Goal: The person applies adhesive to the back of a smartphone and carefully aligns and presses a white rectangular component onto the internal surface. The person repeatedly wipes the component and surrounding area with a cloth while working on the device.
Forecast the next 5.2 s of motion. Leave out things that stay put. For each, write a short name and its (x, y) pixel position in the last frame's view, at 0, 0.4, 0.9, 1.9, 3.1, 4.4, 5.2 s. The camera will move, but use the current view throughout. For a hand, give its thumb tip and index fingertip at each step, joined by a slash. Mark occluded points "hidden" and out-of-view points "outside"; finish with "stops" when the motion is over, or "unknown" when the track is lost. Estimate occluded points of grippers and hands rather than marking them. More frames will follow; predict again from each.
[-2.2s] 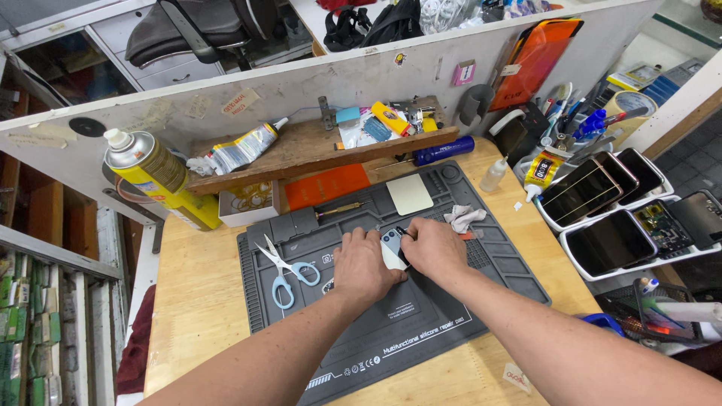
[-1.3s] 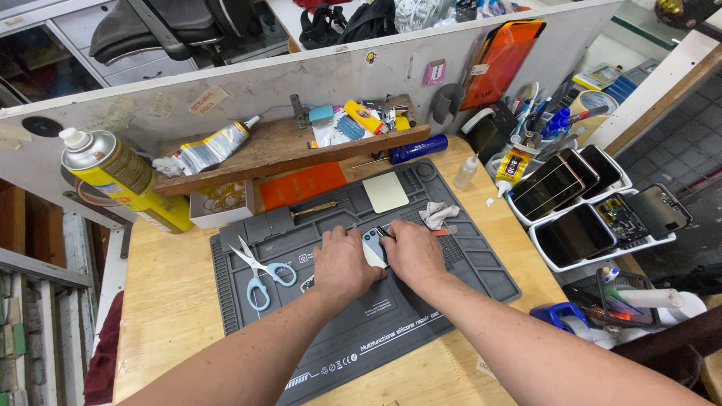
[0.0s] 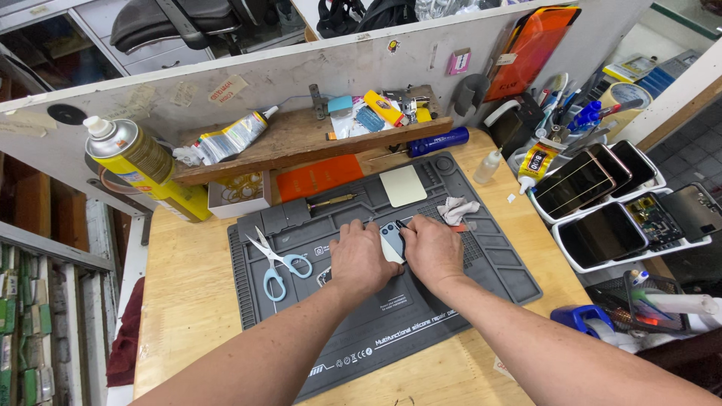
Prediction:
cream flip smartphone: (389, 248) (386, 248) (373, 258) (392, 258) (380, 254) stops
thin dark pry blade: (399, 224) (411, 188) (435, 211) (380, 220) (376, 228) stops
left hand: (400, 272)/(375, 238) (399, 273)/(373, 236) (382, 287)/(353, 248) (386, 285)/(384, 293) (359, 283)/(336, 234) stops
right hand: (404, 229)/(412, 235) (409, 193)/(417, 195) (435, 218)/(439, 224) (386, 227)/(388, 219) (379, 233)/(381, 227) stops

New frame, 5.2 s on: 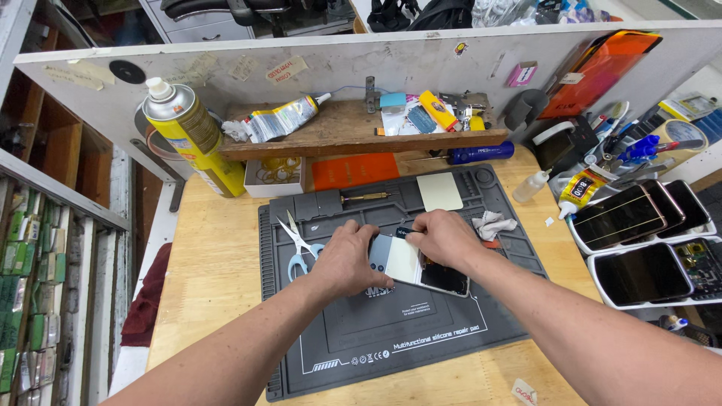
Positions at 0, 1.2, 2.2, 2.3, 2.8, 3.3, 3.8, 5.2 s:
cream flip smartphone: (415, 264) (417, 263) (425, 266) (427, 268) (436, 268) (430, 261) (410, 261) (419, 265)
small clear dropper bottle: (530, 187) (530, 187) (530, 187) (530, 187) (542, 188) (465, 240) (429, 245) (437, 246)
left hand: (388, 290)/(374, 231) (400, 289)/(378, 236) (394, 294)/(379, 239) (396, 297)/(380, 239) (408, 299)/(391, 241) (404, 285)/(383, 239) (392, 289)/(372, 241) (397, 292)/(378, 240)
right hand: (409, 240)/(416, 237) (412, 240)/(417, 233) (472, 246)/(471, 229) (515, 244)/(515, 230) (528, 196)/(549, 181) (456, 257)/(469, 227) (425, 259)/(433, 238) (428, 257)/(436, 237)

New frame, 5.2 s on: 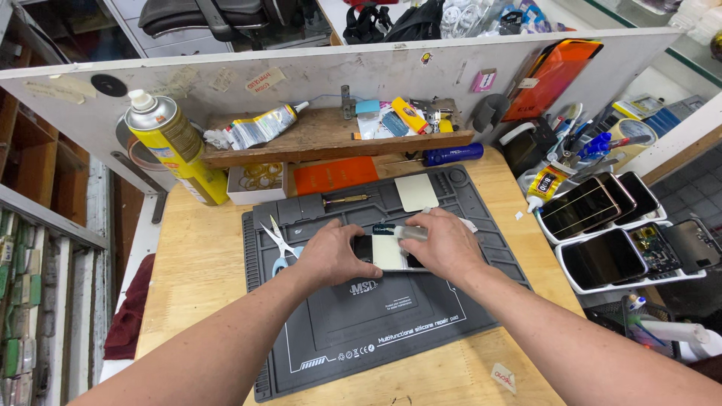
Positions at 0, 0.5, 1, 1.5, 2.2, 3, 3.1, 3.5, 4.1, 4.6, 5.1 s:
thin dark pry blade: (384, 229) (397, 218) (397, 218) (397, 218) (392, 213) (385, 226) (382, 227) (381, 227) (382, 225) (387, 224) (388, 225)
small clear dropper bottle: (412, 233) (439, 235) (493, 204) (502, 175) stops
crumpled white cloth: (466, 224) (429, 218) (452, 216) stops
right hand: (404, 245)/(411, 227) (431, 240)/(434, 229) (496, 198)/(488, 195) (495, 187)/(515, 161) (390, 223)/(402, 208) (391, 229)/(389, 218) (390, 229)/(390, 222) (386, 230)/(385, 222) (386, 229)/(386, 221) (392, 226)/(390, 220) (393, 228)/(391, 222)

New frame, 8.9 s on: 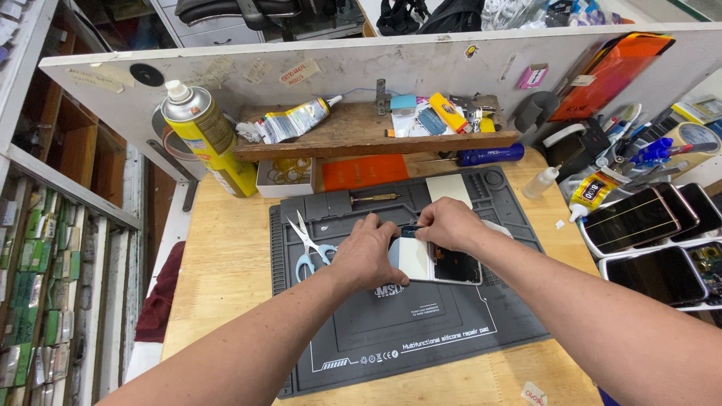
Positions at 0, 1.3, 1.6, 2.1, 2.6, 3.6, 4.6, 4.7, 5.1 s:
thin dark pry blade: (410, 230) (413, 234) (407, 234) (397, 230) (395, 233) (399, 233) (406, 233) stops
left hand: (406, 289)/(395, 236) (398, 288)/(384, 232) (398, 286)/(385, 240) (399, 285)/(379, 237) (398, 287)/(378, 238) (394, 286)/(378, 231) (395, 288)/(384, 237) stops
right hand: (417, 237)/(423, 233) (422, 240)/(428, 236) (418, 238)/(423, 233) (404, 235)/(409, 231) (403, 238)/(406, 231) (408, 236)/(412, 234) (416, 239)/(420, 234) stops

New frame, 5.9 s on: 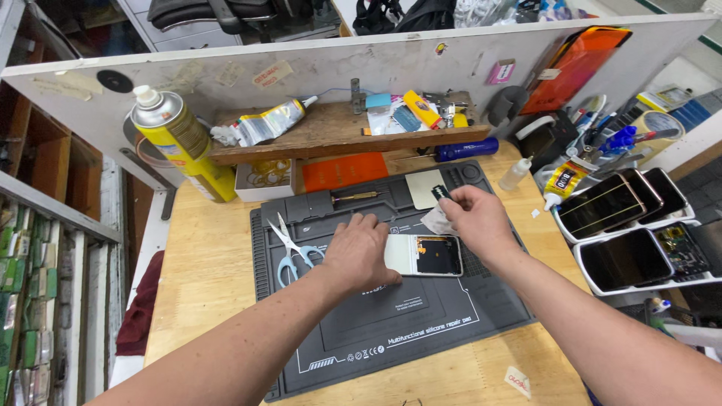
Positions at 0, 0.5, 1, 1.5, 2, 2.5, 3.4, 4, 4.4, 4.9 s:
cream flip smartphone: (415, 255) (410, 256) (404, 255) (401, 256) (398, 255) (404, 259) (423, 266) (429, 247) stops
thin dark pry blade: (440, 194) (450, 242) (413, 254) (411, 256) (407, 254) (413, 264) (428, 268) (438, 242) (433, 244) (432, 245)
small clear dropper bottle: (514, 174) (514, 174) (514, 174) (514, 174) (514, 174) (514, 174) (524, 175) (472, 234) (459, 258) (457, 264)
left hand: (395, 283)/(379, 239) (417, 285)/(381, 248) (415, 282)/(382, 247) (414, 292)/(381, 252) (410, 287)/(380, 252) (406, 288)/(389, 256) (423, 301)/(386, 264) (430, 272)/(406, 243) (428, 275)/(404, 240) (423, 275)/(402, 241)
right hand: (440, 202)/(443, 206) (458, 253)/(460, 250) (420, 262)/(426, 262) (416, 263)/(422, 264) (411, 262)/(419, 264) (417, 272)/(426, 274) (514, 189)/(552, 168) (477, 255)/(488, 222) (459, 271)/(469, 254) (455, 277)/(464, 260)

